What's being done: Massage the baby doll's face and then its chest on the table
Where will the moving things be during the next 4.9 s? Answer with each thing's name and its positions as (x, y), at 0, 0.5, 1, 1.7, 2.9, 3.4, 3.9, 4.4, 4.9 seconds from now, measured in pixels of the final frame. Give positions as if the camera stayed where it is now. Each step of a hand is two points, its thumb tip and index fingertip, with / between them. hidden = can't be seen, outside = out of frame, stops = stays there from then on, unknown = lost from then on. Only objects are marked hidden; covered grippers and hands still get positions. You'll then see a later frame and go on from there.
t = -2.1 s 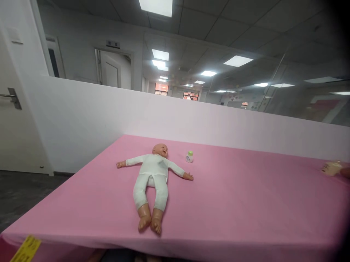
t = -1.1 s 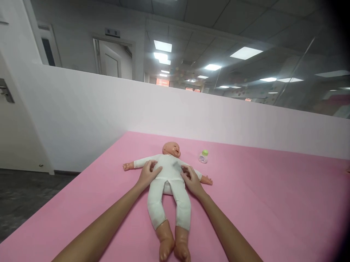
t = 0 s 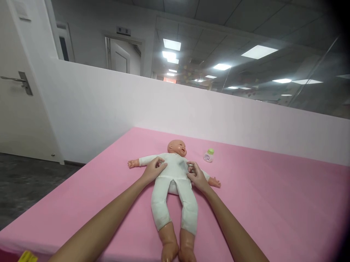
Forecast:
left hand: (167, 164)/(164, 163) (167, 164)/(165, 164) (177, 149)/(174, 147) (175, 147)/(177, 142) stops
right hand: (187, 174)/(187, 164) (186, 170)/(187, 165) (191, 166)/(190, 164) (180, 147)/(181, 142) (180, 150)/(180, 144) stops

